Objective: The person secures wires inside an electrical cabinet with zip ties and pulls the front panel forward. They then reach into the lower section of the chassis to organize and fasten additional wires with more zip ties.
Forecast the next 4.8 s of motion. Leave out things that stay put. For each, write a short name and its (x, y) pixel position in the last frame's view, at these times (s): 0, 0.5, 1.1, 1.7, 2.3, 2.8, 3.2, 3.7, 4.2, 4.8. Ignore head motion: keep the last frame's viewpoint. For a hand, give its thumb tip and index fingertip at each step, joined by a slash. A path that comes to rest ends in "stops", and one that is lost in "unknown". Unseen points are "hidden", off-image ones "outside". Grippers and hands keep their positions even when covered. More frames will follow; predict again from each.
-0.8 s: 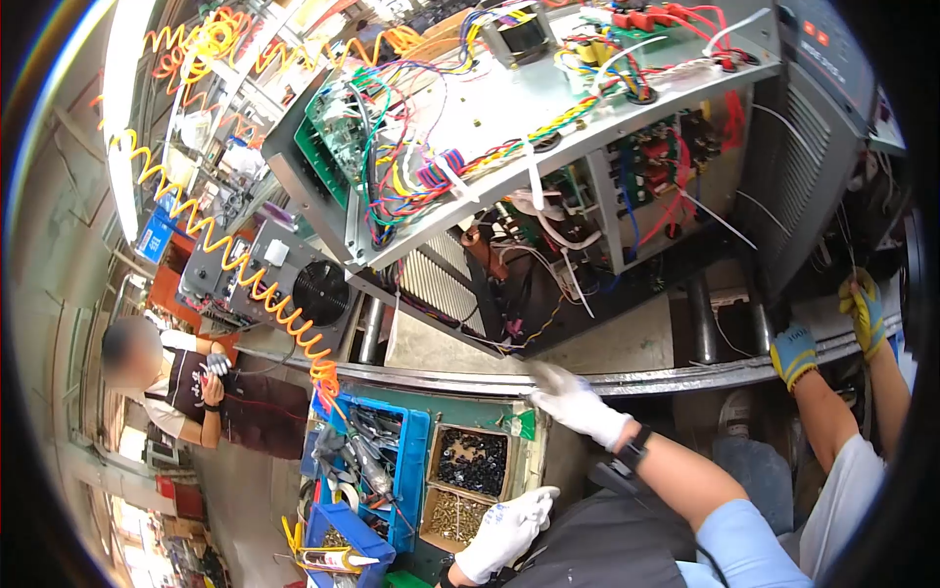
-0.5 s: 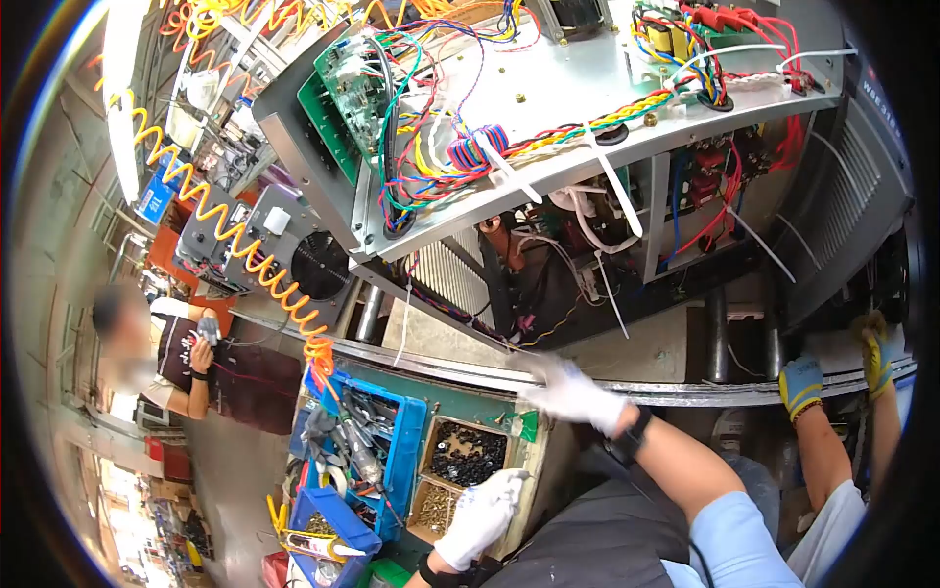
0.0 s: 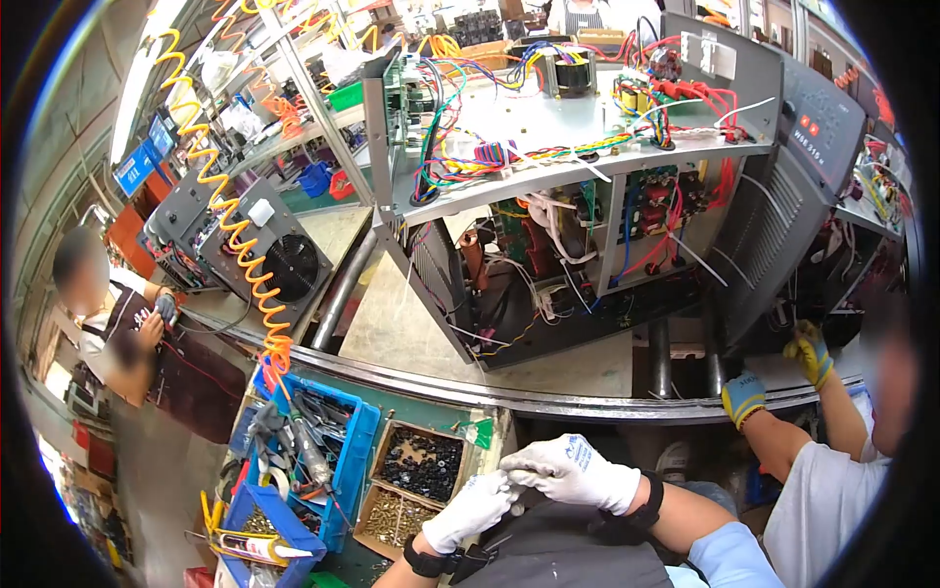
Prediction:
bunch of white zip ties: (510, 491) (494, 429) (504, 278) (499, 281) (501, 283) hidden hidden hidden hidden hidden
single white zip tie: hidden (510, 406) (524, 214) (511, 229) (514, 223) hidden hidden hidden hidden hidden
left hand: (516, 489)/(527, 487) (491, 429)/(498, 410) (447, 214)/(452, 204) (441, 212)/(458, 202) (436, 215)/(463, 208) (451, 273)/(438, 250) (433, 254)/(398, 226) (422, 237)/(418, 225) (427, 264)/(408, 239) (428, 264)/(406, 246)
right hand: (514, 480)/(507, 468) (527, 398)/(517, 381) (568, 231)/(563, 225) (554, 225)/(547, 221) (553, 235)/(549, 235) (478, 207)/(473, 200) (463, 214)/(474, 230) (442, 229)/(438, 227) (451, 219)/(438, 210) (446, 219)/(431, 224)

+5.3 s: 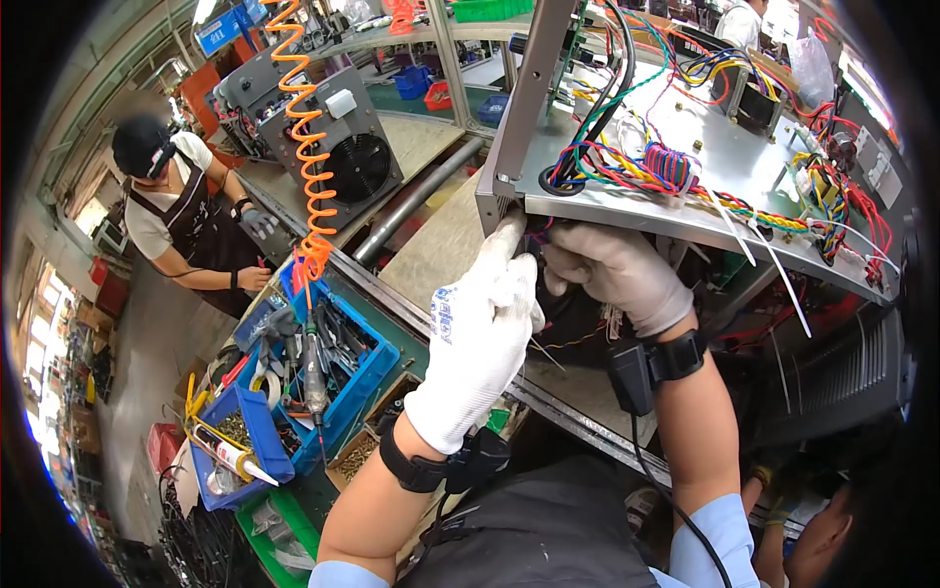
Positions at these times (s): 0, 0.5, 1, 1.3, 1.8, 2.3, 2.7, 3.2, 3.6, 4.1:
bunch of white zip ties: (517, 306) (438, 292) (435, 261) (434, 255) (439, 258) (450, 295) (448, 290) (518, 271) (515, 271) (510, 271)
single white zip tie: hidden hidden hidden hidden hidden hidden (529, 283) (555, 257) (550, 249) (556, 246)
left hand: (520, 268)/(513, 221) (501, 270)/(513, 213) (499, 248)/(518, 212) (498, 246)/(493, 233) (504, 245)/(503, 224) (521, 256)/(517, 239) (513, 265)/(516, 236) (531, 258)/(530, 246) (537, 259)/(522, 252) (540, 263)/(522, 251)
right hand: (558, 234)/(539, 239) (563, 236)/(557, 246) (573, 265)/(539, 240) (555, 256)/(532, 254) (575, 262)/(576, 234) (549, 230)/(558, 211) (561, 237)/(558, 219) (587, 251)/(577, 208) (589, 249)/(580, 203) (595, 249)/(584, 199)

